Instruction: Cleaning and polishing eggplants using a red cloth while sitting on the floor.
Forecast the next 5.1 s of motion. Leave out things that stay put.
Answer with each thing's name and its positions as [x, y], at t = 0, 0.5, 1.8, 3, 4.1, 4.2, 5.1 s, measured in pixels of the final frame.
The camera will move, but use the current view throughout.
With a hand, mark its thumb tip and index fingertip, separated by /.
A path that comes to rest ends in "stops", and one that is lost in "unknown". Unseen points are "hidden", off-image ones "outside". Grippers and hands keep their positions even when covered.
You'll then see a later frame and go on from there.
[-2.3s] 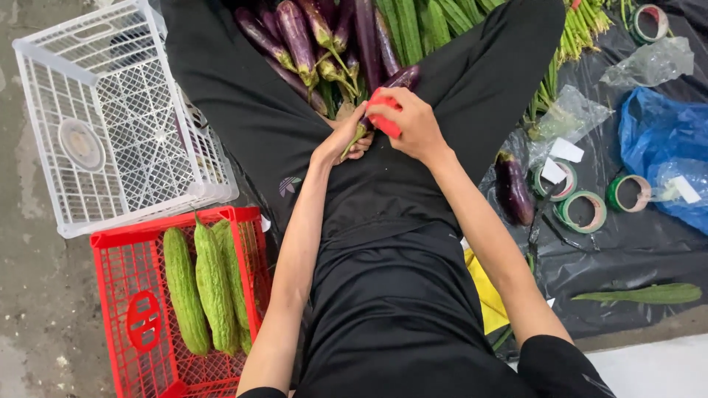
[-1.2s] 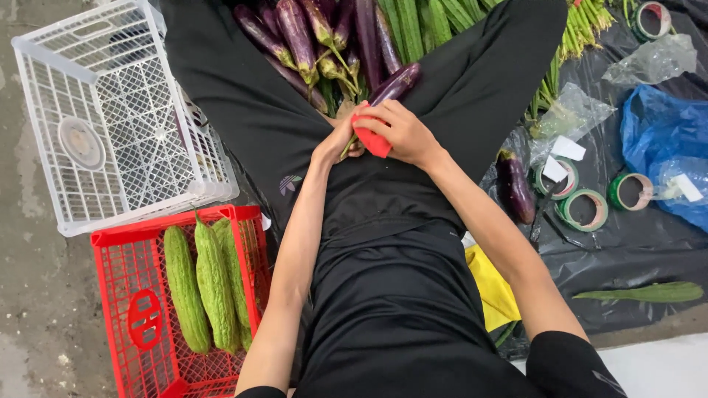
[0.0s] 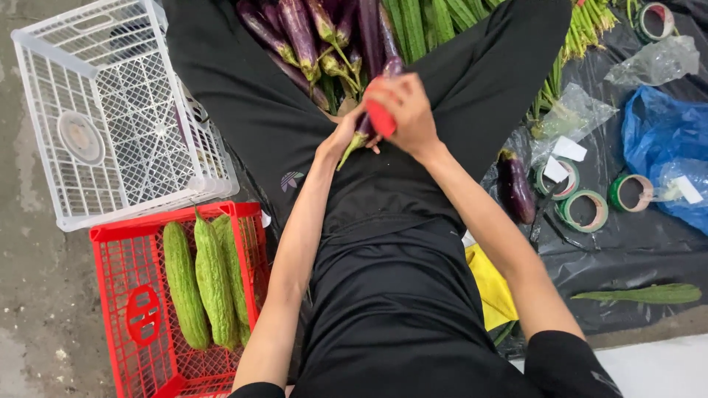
long purple eggplant: [370, 111] [376, 115] [372, 108] [375, 111] [380, 102] [371, 107] [373, 94]
red cloth: [379, 111] [392, 93] [375, 123] [390, 82] [374, 145] [378, 125] [379, 121]
right hand: [373, 112]/[367, 96] [384, 90]/[385, 72] [366, 115]/[366, 101] [387, 84]/[390, 65] [360, 139]/[357, 123] [368, 119]/[365, 100] [371, 125]/[369, 119]

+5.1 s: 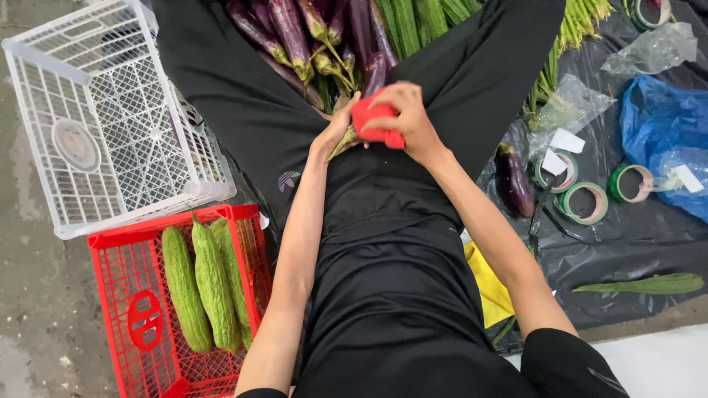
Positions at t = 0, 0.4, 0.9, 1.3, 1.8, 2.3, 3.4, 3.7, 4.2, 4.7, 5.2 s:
long purple eggplant: [370, 93] [369, 93] [370, 96] [369, 100] [386, 116] [367, 102] [364, 97] [373, 117] [380, 119] [358, 112] [365, 116]
red cloth: [376, 121] [375, 119] [371, 123] [380, 129] [413, 62] [376, 115] [357, 136] [385, 92] [402, 74] [372, 95] [380, 91]
left hand: [362, 90]/[371, 115] [357, 90]/[364, 111] [360, 94]/[380, 105] [361, 91]/[373, 106] [382, 116]/[386, 132] [365, 102]/[376, 118] [361, 101]/[376, 117] [367, 98]/[384, 116] [374, 108]/[386, 102] [351, 91]/[369, 105] [362, 94]/[378, 110]
right hand: [368, 125]/[366, 119] [370, 116]/[369, 105] [371, 132]/[362, 125] [369, 140]/[374, 118] [406, 62]/[410, 48] [364, 127]/[371, 116] [356, 144]/[342, 134] [375, 97]/[375, 79] [397, 72]/[396, 50] [368, 104]/[361, 82] [373, 104]/[369, 77]

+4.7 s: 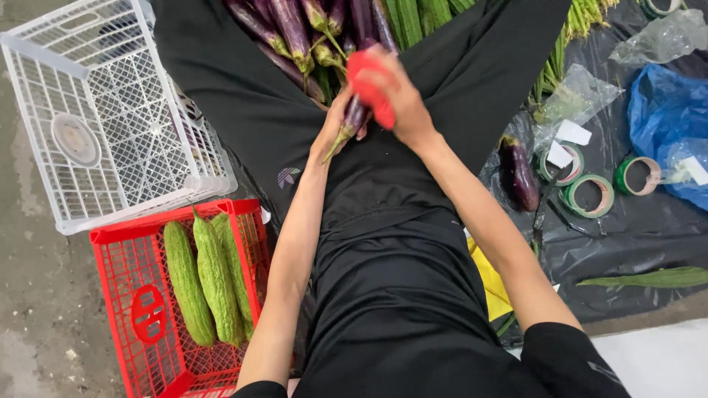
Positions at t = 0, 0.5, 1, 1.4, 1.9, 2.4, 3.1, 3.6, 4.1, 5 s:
long purple eggplant: [357, 105] [365, 109] [376, 108] [370, 104] [364, 97] [357, 88] [365, 97] [366, 103] [359, 93] [365, 95]
red cloth: [371, 86] [379, 82] [398, 67] [395, 69] [393, 92] [366, 128] [379, 120] [389, 100] [360, 124] [361, 132]
left hand: [350, 83]/[368, 97] [361, 86]/[378, 102] [372, 102]/[386, 93] [360, 91]/[382, 100] [358, 89]/[377, 89] [360, 86]/[355, 72] [372, 100]/[364, 82] [357, 87]/[377, 115] [352, 78]/[349, 77] [353, 83]/[369, 96]
right hand: [367, 96]/[360, 73] [372, 96]/[368, 68] [391, 68]/[391, 50] [389, 76]/[393, 46] [386, 94]/[393, 67] [378, 141]/[353, 106] [358, 125]/[366, 89] [386, 107]/[389, 88] [361, 129]/[359, 110] [351, 132]/[352, 120]

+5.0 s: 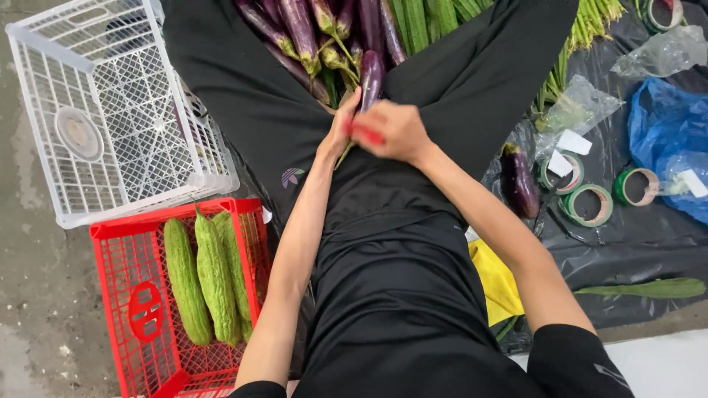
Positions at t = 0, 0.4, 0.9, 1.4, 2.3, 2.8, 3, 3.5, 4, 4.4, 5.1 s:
long purple eggplant: [368, 95] [370, 97] [368, 98] [369, 96] [379, 111] [385, 112] [384, 117] [382, 119] [377, 124] [370, 118] [371, 113]
red cloth: [364, 133] [369, 121] [375, 116] [378, 104] [404, 80] [425, 55] [425, 53] [414, 56] [408, 75] [377, 142] [360, 141]
left hand: [356, 83]/[372, 96] [354, 68]/[376, 73] [344, 75]/[374, 76] [326, 82]/[374, 82] [386, 105]/[393, 103] [384, 113]/[392, 116] [384, 119]/[394, 119] [379, 112]/[402, 114] [377, 103]/[403, 122] [374, 98]/[376, 116] [374, 97]/[380, 101]
right hand: [354, 132]/[356, 120] [363, 124]/[366, 116] [362, 126]/[356, 110] [364, 103]/[377, 92] [399, 72]/[407, 68] [429, 46]/[436, 29] [426, 45]/[435, 27] [415, 58]/[424, 26] [381, 79]/[407, 70] [358, 140]/[377, 146] [357, 135]/[365, 138]

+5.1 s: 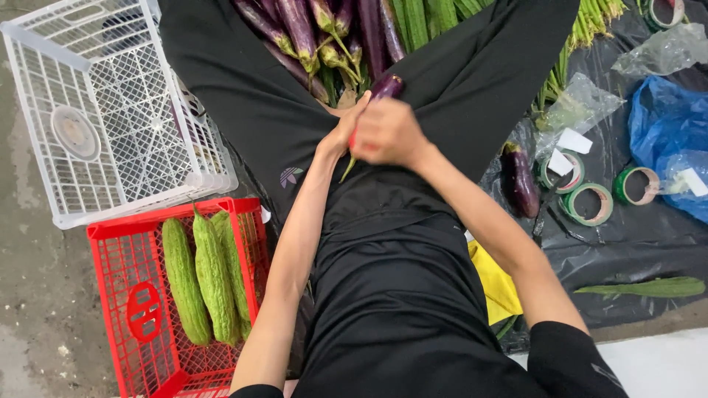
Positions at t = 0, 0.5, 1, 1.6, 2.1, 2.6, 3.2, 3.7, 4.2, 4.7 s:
red cloth: [360, 142] [359, 146] [395, 83] [385, 68] [396, 64] [379, 107] [377, 118] [389, 106] [394, 96] [367, 130]
left hand: [373, 97]/[379, 101] [385, 103]/[384, 115] [373, 98]/[379, 133] [365, 92]/[392, 116] [370, 88]/[395, 113] [362, 90]/[385, 114] [371, 92]/[378, 115] [368, 87]/[378, 115] [374, 92]/[390, 111] [366, 90]/[377, 109]
right hand: [356, 135]/[364, 138] [350, 139]/[366, 146] [399, 60]/[411, 75] [388, 44]/[396, 48] [381, 55]/[389, 52] [365, 100]/[377, 107] [365, 109]/[379, 117] [381, 88]/[389, 100] [377, 85]/[388, 71] [351, 127]/[370, 127]

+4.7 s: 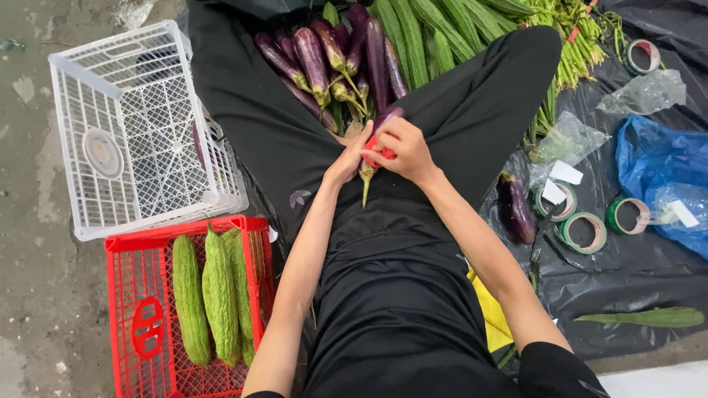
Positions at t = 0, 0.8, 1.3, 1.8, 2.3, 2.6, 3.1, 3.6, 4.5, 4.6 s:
red cloth: [376, 151] [383, 132] [384, 126] [390, 122] [390, 116] [368, 142] [410, 99] [411, 104] stops
left hand: [375, 116]/[385, 134] [377, 122]/[385, 138] [375, 116]/[384, 142] [377, 115]/[383, 144] [375, 116]/[381, 145] [368, 111]/[373, 140] [372, 117]/[391, 136] [363, 130]/[384, 142] [374, 124]/[386, 147] [362, 122]/[386, 146]
right hand: [362, 148]/[379, 148] [374, 117]/[383, 122] [375, 110]/[388, 119] [380, 105]/[395, 115] [386, 97]/[396, 105] [359, 123]/[366, 131] [413, 76]/[419, 86] [390, 124]/[392, 91] [384, 114]/[394, 101] [384, 113]/[395, 100]

